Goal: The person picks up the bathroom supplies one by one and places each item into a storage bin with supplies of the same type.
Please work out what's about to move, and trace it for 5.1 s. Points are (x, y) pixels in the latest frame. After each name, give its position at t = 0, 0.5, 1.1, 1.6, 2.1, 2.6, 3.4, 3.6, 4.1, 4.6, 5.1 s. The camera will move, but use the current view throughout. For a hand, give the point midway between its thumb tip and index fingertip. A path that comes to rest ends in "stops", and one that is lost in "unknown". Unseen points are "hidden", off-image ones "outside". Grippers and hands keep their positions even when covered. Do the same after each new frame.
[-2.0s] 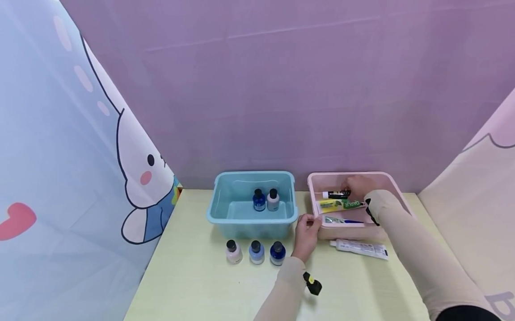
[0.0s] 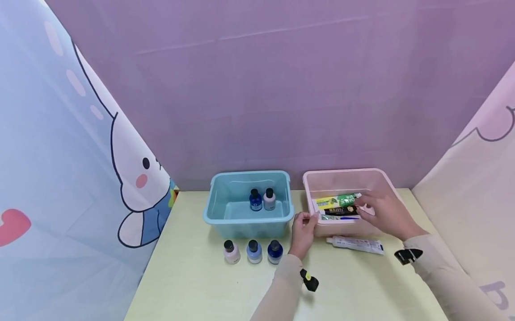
right hand: (355, 209) (359, 227) (357, 242) (354, 246) (353, 245) (354, 249) stops

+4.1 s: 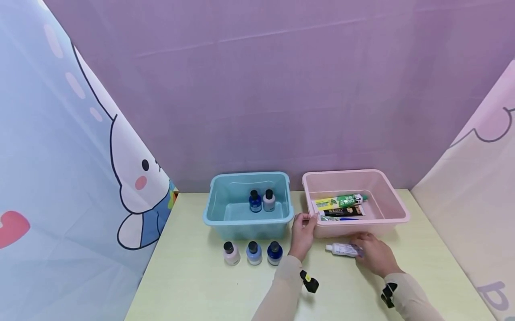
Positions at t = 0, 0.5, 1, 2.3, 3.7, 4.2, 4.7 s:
white and lilac toothpaste tube: (353, 251) (354, 252) (355, 249) (355, 241) (360, 227) (360, 219) (360, 213)
right hand: (354, 251) (355, 252) (356, 250) (358, 242) (365, 227) (366, 218) (364, 212)

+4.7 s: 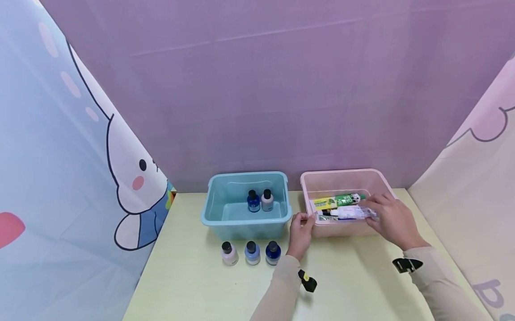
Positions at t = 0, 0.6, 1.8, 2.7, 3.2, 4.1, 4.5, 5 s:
white and lilac toothpaste tube: (357, 212) (355, 207) (351, 200) (346, 197) (345, 196) (342, 198) (340, 197) (337, 195)
right hand: (361, 211) (360, 208) (354, 199) (351, 197) (350, 197) (348, 199) (345, 199) (343, 196)

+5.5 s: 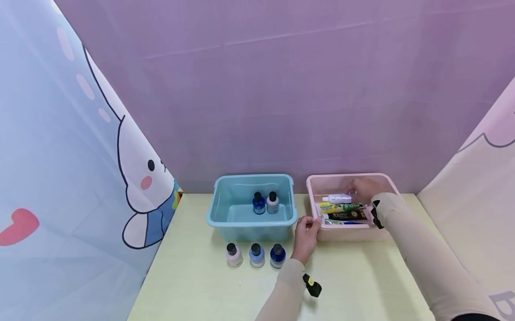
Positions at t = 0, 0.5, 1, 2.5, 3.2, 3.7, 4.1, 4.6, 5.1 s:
white and lilac toothpaste tube: (344, 199) (343, 201) (354, 210) stops
left hand: (318, 219) (317, 220) (317, 220) (311, 259) (255, 244) (230, 242) (229, 244) (232, 248) (232, 248)
right hand: (348, 199) (349, 198) (351, 196) (324, 216) (296, 217) (294, 213) stops

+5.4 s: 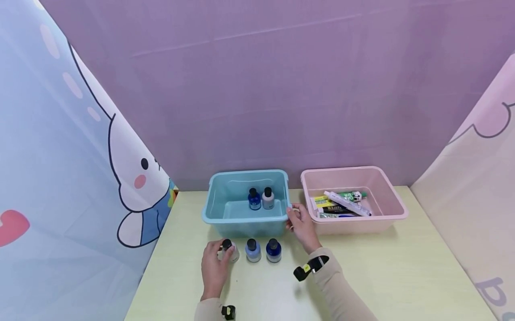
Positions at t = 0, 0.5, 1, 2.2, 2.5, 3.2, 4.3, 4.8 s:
pale pink bottle with black cap: (230, 251) (228, 248) (226, 246) (224, 237) (224, 233) (220, 222) (225, 200) (226, 196)
left hand: (228, 244) (225, 241) (223, 239) (222, 229) (221, 226) (218, 214) (222, 191) (225, 188)

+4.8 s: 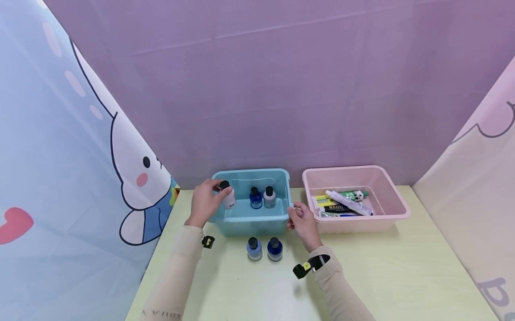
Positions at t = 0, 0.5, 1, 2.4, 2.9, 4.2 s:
pale pink bottle with black cap: (228, 195) (229, 194) (238, 215) hidden hidden hidden
left hand: (227, 187) (226, 182) (228, 191) (234, 206) (238, 222) (255, 243)

